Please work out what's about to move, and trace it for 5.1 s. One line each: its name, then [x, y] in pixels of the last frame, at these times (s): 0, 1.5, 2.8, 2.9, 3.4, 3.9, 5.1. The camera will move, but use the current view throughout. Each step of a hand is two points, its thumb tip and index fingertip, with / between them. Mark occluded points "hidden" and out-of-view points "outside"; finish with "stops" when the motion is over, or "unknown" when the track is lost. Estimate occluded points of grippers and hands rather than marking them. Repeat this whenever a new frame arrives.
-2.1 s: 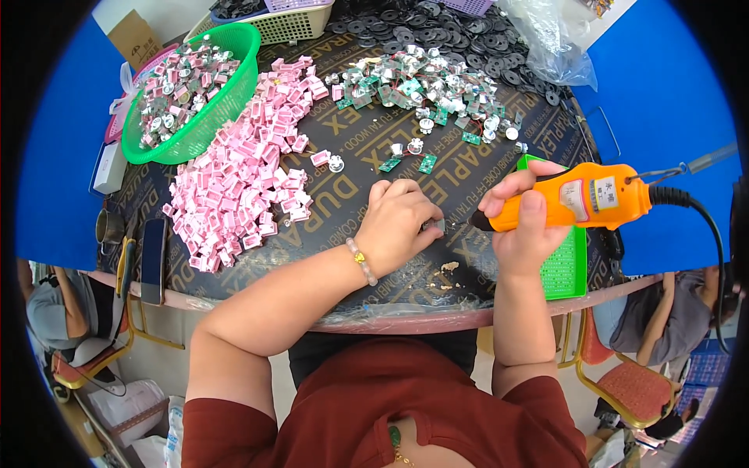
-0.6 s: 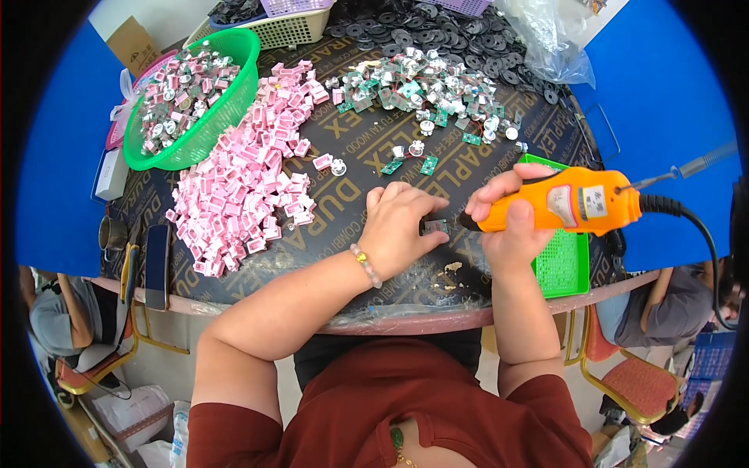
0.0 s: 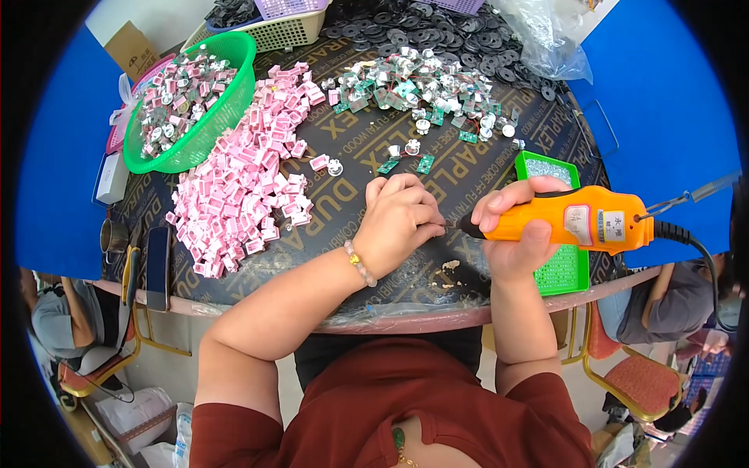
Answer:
orange electric screwdriver: [568, 219] [543, 179] [639, 211] [624, 228] [541, 204] [530, 203] [623, 248]
pink plastic housing: [320, 163] [320, 163] [320, 163] [320, 163] [320, 163] [320, 163] [341, 145]
left hand: [437, 233]/[434, 225] [433, 236]/[431, 223] [431, 240]/[437, 223] [430, 240]/[435, 223] [431, 243]/[437, 222] [436, 242]/[435, 226] [342, 151]/[344, 146]
right hand: [543, 229]/[539, 175] [488, 182]/[501, 155] [621, 200]/[620, 171] [596, 228]/[597, 177] [485, 214]/[494, 173] [462, 216]/[477, 185] [617, 248]/[611, 207]

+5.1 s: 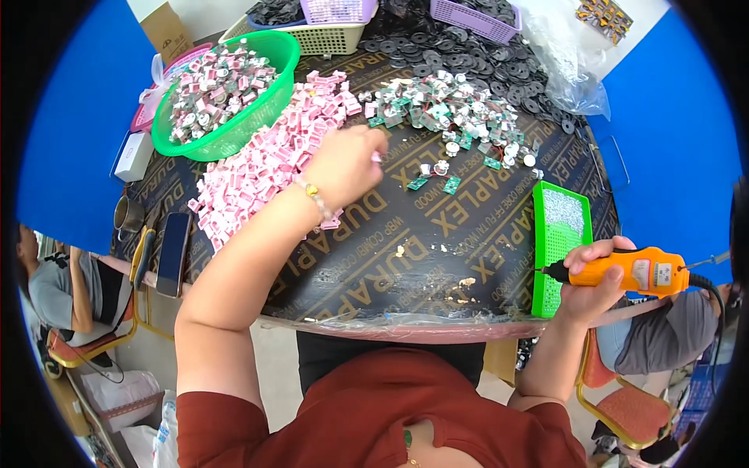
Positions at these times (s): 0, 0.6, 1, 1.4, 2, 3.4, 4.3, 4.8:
orange electric screwdriver: [626, 273] [639, 274] [626, 210] [616, 208] [630, 254] [550, 215] [615, 202] [629, 248]
green circuit board with wired LED: [452, 185] [444, 156] [437, 133] [458, 218] [447, 254] [454, 253] stops
pink plastic housing: [376, 157] [450, 252] [450, 252] [450, 252] hidden hidden hidden hidden
left hand: [375, 163]/[377, 158] [454, 193]/[462, 188] [435, 144]/[426, 138] [453, 230]/[448, 217] [445, 261]/[448, 249] stops
right hand: [620, 272]/[618, 236] [629, 269]/[629, 240] [607, 201]/[608, 192] [596, 198]/[597, 189] [614, 254]/[618, 212] [496, 221]/[504, 195] [592, 192]/[598, 186] [609, 245]/[611, 209]

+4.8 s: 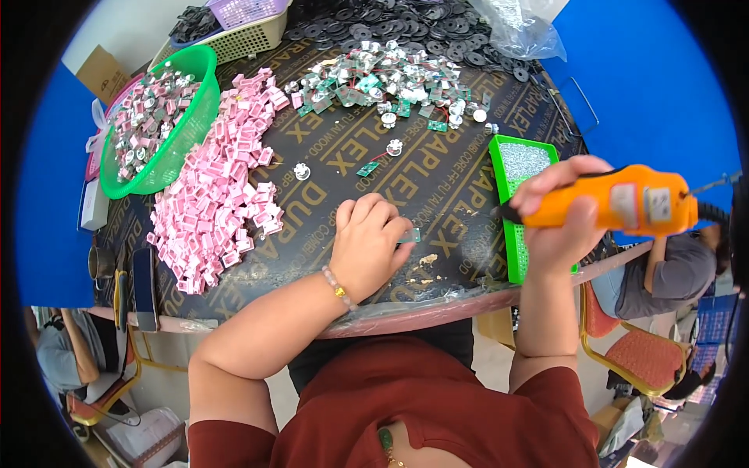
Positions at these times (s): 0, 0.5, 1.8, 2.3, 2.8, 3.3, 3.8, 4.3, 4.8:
orange electric screwdriver: [609, 201] [513, 199] [605, 245] [601, 228] [625, 241] [605, 156] [590, 148] [616, 168] [552, 181]
green circuit board with wired LED: [411, 235] [414, 235] [178, 91] hidden hidden hidden hidden hidden hidden
green circuit board with wired LED: [367, 170] [367, 170] [367, 170] [367, 170] [367, 170] [372, 156] [376, 172] [382, 196] [382, 207]
pink plastic housing: hidden hidden hidden [331, 176] [396, 223] stops
left hand: [407, 246]/[408, 229] [410, 245]/[409, 230] [179, 96]/[181, 76] [338, 174]/[327, 169] [390, 237]/[397, 225] [357, 167]/[361, 166] [366, 159]/[372, 152] [378, 188]/[374, 182] [386, 222]/[376, 214]
right hand: [582, 200]/[579, 156] [452, 220]/[458, 172] [602, 263]/[582, 203] [599, 231]/[580, 192] [620, 241]/[609, 205] [582, 147]/[582, 140] [564, 140]/[564, 133] [596, 152]/[595, 142] [501, 187]/[504, 147]

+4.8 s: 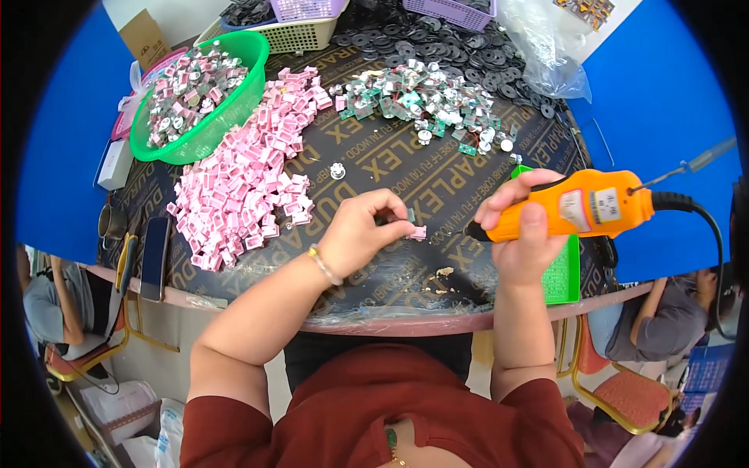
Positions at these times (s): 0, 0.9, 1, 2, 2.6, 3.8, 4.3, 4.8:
orange electric screwdriver: [568, 207] [547, 215] [546, 215] [527, 201] [529, 203] [616, 187] [601, 182] [612, 235]
green circuit board with wired LED: [408, 216] [416, 236] [416, 236] hidden [416, 235] [425, 243] stops
left hand: [409, 231]/[401, 222] [419, 244]/[420, 233] [419, 245]/[421, 232] unknown
right hand: [524, 207]/[530, 174] [508, 216]/[515, 181] [507, 216]/[514, 182] [480, 205]/[488, 170] [482, 206]/[490, 172] [586, 175]/[587, 164] [580, 171]/[584, 166] [593, 228]/[588, 190]

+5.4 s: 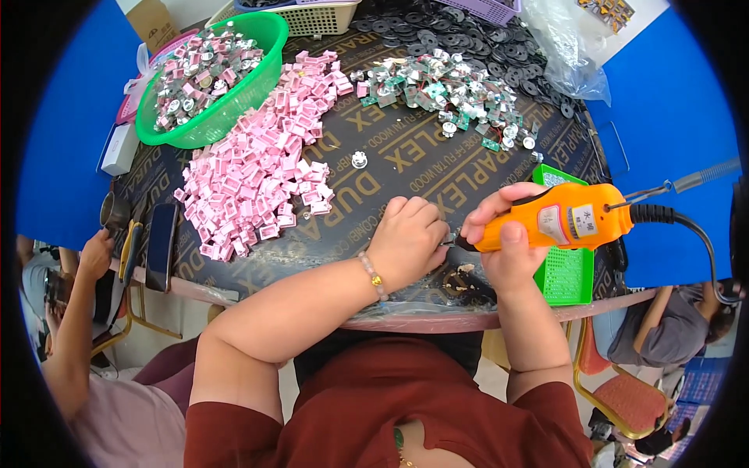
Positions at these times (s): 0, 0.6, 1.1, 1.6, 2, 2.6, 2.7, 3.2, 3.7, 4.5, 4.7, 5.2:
orange electric screwdriver: [551, 220] [539, 215] [617, 270] [588, 259] [590, 259] [600, 239] [602, 237] [615, 251] [621, 247] [621, 240] [622, 224] [664, 247]
green circuit board with wired LED: [448, 239] [377, 141] [292, 42] hidden hidden hidden hidden hidden hidden hidden hidden hidden
green circuit board with wired LED: hidden hidden hidden hidden hidden hidden hidden hidden hidden [423, 186] [448, 175] [454, 191]
pink plastic housing: hidden hidden hidden hidden hidden hidden hidden [327, 185] [460, 219] [456, 214] stops
left hand: [440, 250]/[442, 236] [446, 249]/[443, 235] [293, 69]/[283, 62] [380, 200]/[379, 169] [425, 226]/[424, 212] [332, 223]/[330, 209] [335, 228]/[334, 216] [339, 215]/[337, 207] [449, 220]/[454, 204] [405, 205]/[407, 191] [429, 201]/[428, 178] [433, 217]/[435, 192]
right hand: [503, 228]/[509, 187] [489, 223]/[491, 190] [605, 275]/[594, 230] [568, 265]/[563, 222] [564, 258]/[563, 220] [574, 242]/[572, 208] [576, 239]/[573, 205] [592, 252]/[588, 220] [594, 242]/[598, 218] [595, 234]/[595, 209] [592, 233]/[629, 201] [462, 199]/[470, 180]

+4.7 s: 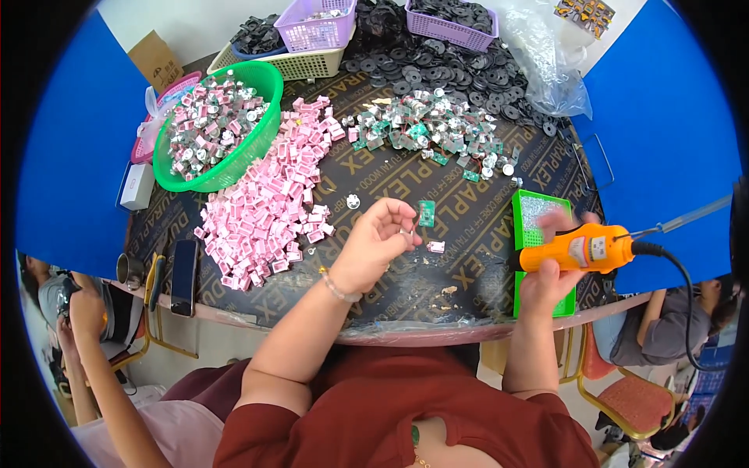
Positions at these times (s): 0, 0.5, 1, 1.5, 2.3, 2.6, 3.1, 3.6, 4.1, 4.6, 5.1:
orange electric screwdriver: [577, 250] [610, 272] [610, 272] [610, 272] [594, 249] [613, 229] [604, 206] [604, 209] [604, 214] [620, 227] [534, 236]
green circuit board with wired LED: [426, 214] [432, 227] [437, 234] [417, 246] [436, 246] [433, 248] [433, 249] [433, 254] stops
left hand: [410, 238]/[410, 218] [414, 251]/[416, 230] [403, 244]/[419, 238] [417, 257]/[420, 241] [432, 251]/[434, 240] [430, 254]/[435, 243] [433, 256]/[437, 243] [433, 259]/[435, 248] stops
right hand: [547, 261]/[592, 224] [439, 235]/[446, 217] [448, 238]/[446, 228] [431, 265]/[431, 253] [580, 277]/[578, 217] [581, 222]/[592, 208] [578, 196]/[585, 191] [577, 199]/[584, 195] [578, 201]/[585, 198] [594, 211]/[604, 204] [486, 229]/[501, 213]

